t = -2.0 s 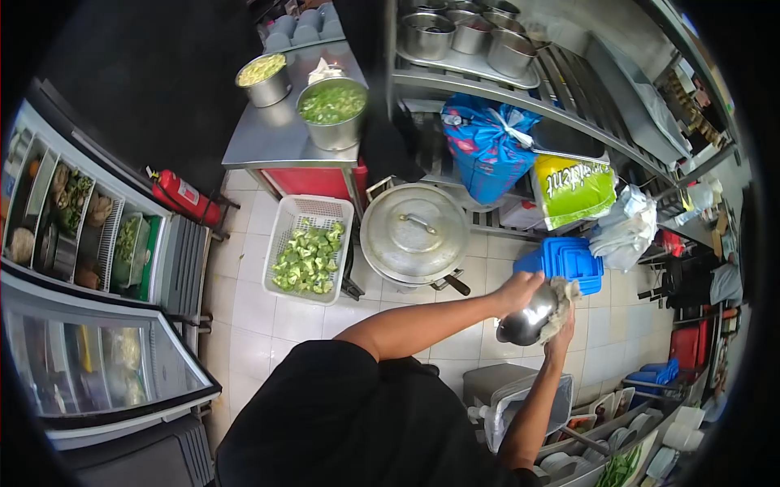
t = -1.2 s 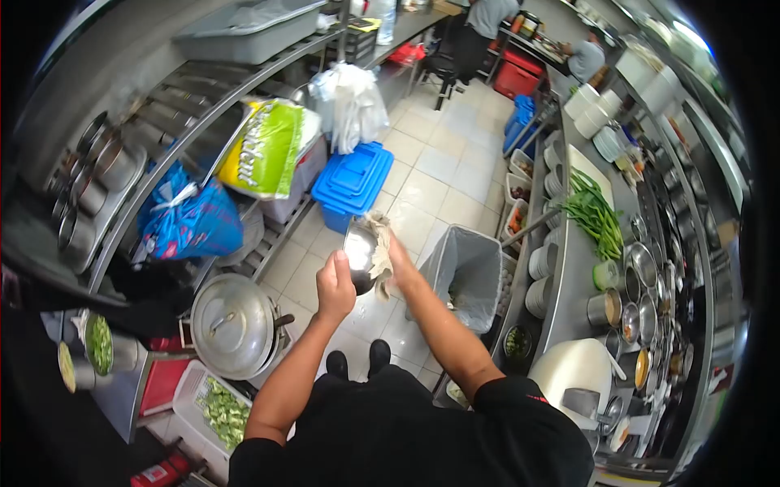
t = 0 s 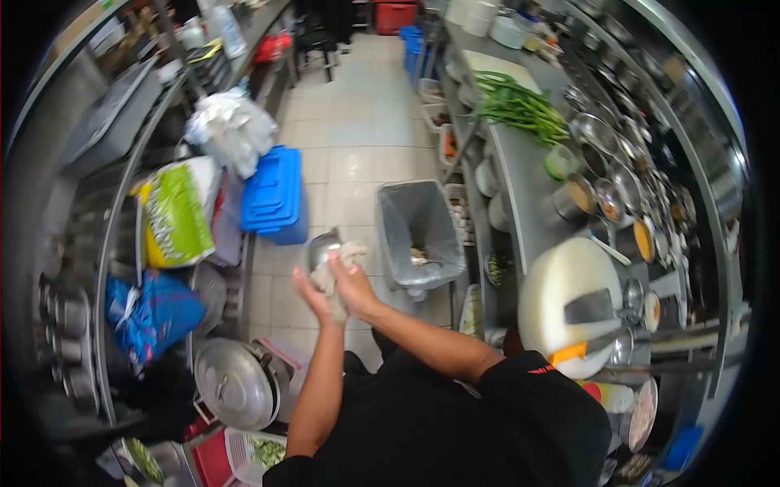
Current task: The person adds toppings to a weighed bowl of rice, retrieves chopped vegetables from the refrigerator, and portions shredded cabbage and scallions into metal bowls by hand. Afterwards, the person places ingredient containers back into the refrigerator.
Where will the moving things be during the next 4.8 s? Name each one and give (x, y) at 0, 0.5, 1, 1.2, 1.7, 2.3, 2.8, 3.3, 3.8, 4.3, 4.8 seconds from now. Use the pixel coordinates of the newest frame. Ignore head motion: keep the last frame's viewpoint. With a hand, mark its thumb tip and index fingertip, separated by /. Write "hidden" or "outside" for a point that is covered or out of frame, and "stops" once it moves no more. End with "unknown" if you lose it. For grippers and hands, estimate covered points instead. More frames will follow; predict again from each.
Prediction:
steel mixing bowl: (324, 253) (324, 265) (345, 262) (375, 257) (403, 238) (264, 369) outside outside outside outside outside
beige wiping cloth: (334, 275) (324, 287) (350, 246) (366, 279) (467, 179) hidden hidden hidden hidden hidden hidden
left hand: (297, 280)/(304, 267) (302, 279)/(305, 268) (321, 273)/(326, 252) (350, 254)/(352, 247) (375, 242)/(378, 248) (249, 395)/(247, 382) outside outside outside outside outside
right hand: (332, 256)/(321, 264) (337, 284)/(332, 283) (365, 254)/(359, 249) (376, 280)/(372, 272) (485, 191)/(484, 178) (446, 170)/(440, 169) outside outside outside outside outside

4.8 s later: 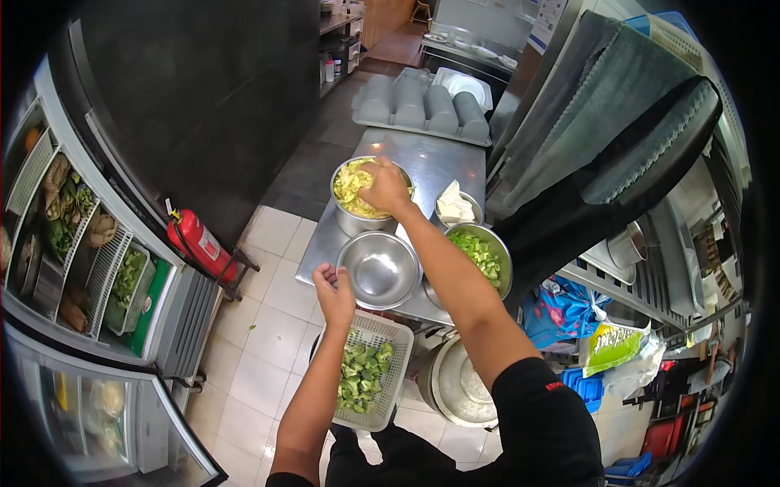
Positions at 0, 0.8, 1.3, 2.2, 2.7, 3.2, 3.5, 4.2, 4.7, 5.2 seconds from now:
handful of shredded cabbage: (363, 183) (387, 148) (374, 255) (376, 278) stops
handful of shredded cabbage: hidden hidden hidden hidden hidden hidden hidden hidden (354, 178) (375, 152)
left hand: (341, 269)/(330, 264) (326, 167)/(327, 166) (347, 269)/(333, 248) (347, 276)/(338, 249) (333, 253)/(327, 235) (334, 188)/(330, 169) (332, 194)/(326, 172) (333, 194)/(326, 173) (332, 192)/(326, 174) (340, 194)/(337, 177)
right hand: (363, 190)/(363, 167) (389, 144)/(393, 129) (376, 256)/(382, 236) (377, 284)/(356, 256) (392, 255)/(376, 247) (349, 191)/(348, 174) (366, 196)/(361, 179) (361, 208)/(347, 184) (366, 179)/(355, 167) (384, 146)/(378, 136)

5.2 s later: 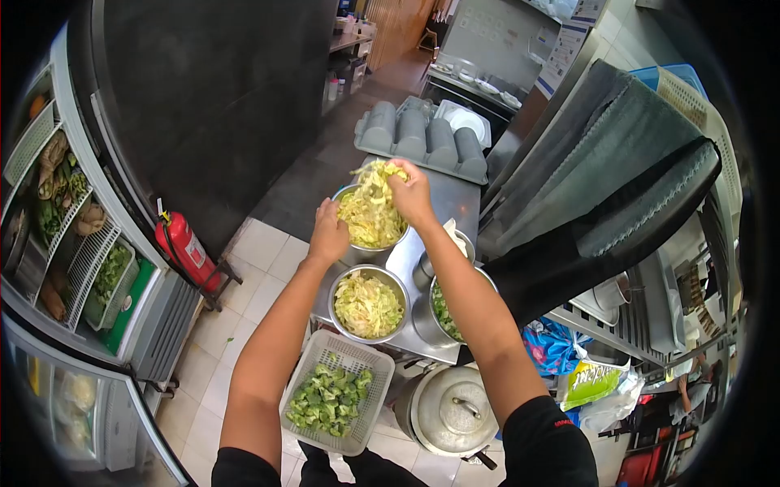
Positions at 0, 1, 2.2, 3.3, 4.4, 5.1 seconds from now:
steel pot of shredded cabbage: (369, 222) (369, 222) (369, 222) (474, 280) (479, 291) (462, 344)
steel pot of chopped scallions: (446, 310) (446, 310) (446, 310) (446, 310) (463, 319) (553, 381)
handful of shredded cabbage: (380, 185) (380, 291) hidden hidden hidden hidden
left hand: (340, 223)/(338, 204) (358, 289)/(353, 272) (342, 234)/(328, 226) (432, 259)/(423, 272) (428, 282)/(414, 296) (425, 345)/(416, 349)
right hand: (390, 179)/(385, 169) (359, 308)/(364, 283) (393, 289)/(382, 277) (526, 342)/(514, 340) (486, 338)/(494, 341) (583, 406)/(588, 401)

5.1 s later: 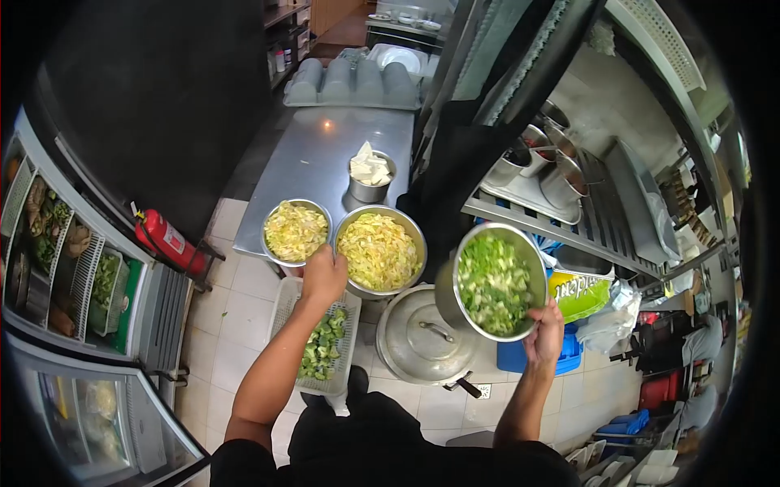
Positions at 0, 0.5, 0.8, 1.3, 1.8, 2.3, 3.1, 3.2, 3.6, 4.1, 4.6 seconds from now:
steel pot of shredded cabbage: (379, 251) (378, 271) (372, 278) (387, 289) (177, 310) (84, 310) (72, 292) (68, 290) hidden hidden hidden
steel pot of chopped scallions: (494, 282) (393, 223) (404, 222) (428, 232) (235, 249) (104, 284) (87, 282) (84, 283) hidden hidden hidden
left hand: (338, 254)/(332, 261) (343, 246)/(341, 247) (340, 222)/(339, 239) (337, 228)/(348, 248) (107, 283)/(135, 278) (58, 303)/(72, 297) (61, 302)/(64, 300) (63, 294)/(64, 298) (71, 268)/(66, 288) (75, 270)/(74, 270) (71, 273)/(71, 279)
right hand: (532, 309)/(535, 302) (435, 238)/(440, 239) (460, 228)/(439, 229) (491, 254)/(462, 240) (205, 260)/(204, 245) (80, 258)/(83, 264) (68, 251)/(72, 257) (67, 253)/(70, 258) (85, 276)/(87, 278) (149, 312)/(150, 312) (187, 334)/(187, 334)

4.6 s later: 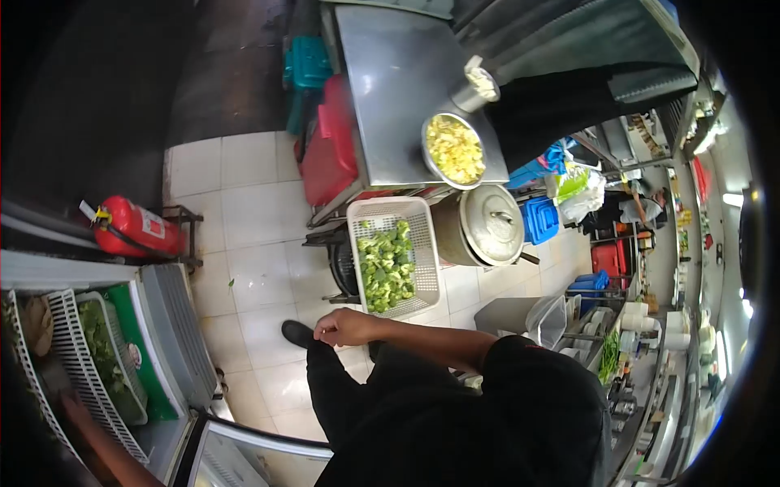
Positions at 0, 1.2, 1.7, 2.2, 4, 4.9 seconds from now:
steel mixing bowl: (453, 151) (453, 151) (455, 150) (535, 250) hidden hidden
glass refrigerator door: (250, 460) (250, 460) (250, 460) hidden (288, 430) hidden
left hand: (58, 386)/(61, 391) (383, 453)/(370, 459) outside (427, 391)/(403, 394) (413, 410)/(392, 422) unknown
right hand: (328, 336)/(321, 336) (483, 276)/(481, 279) (478, 161)/(471, 163) (544, 262)/(540, 253) (526, 356)/(524, 358) unknown

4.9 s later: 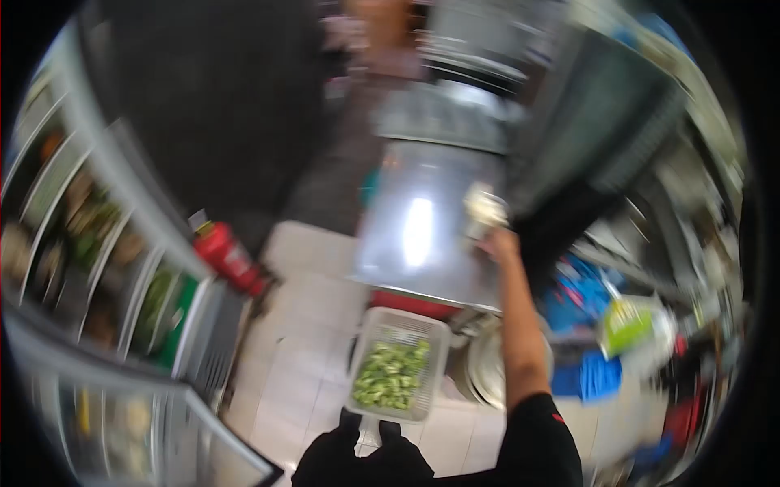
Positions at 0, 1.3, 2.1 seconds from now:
small steel cup of white pieces: hidden (240, 265) (159, 250)
glass refrigerator door: hidden (88, 453) (85, 422)

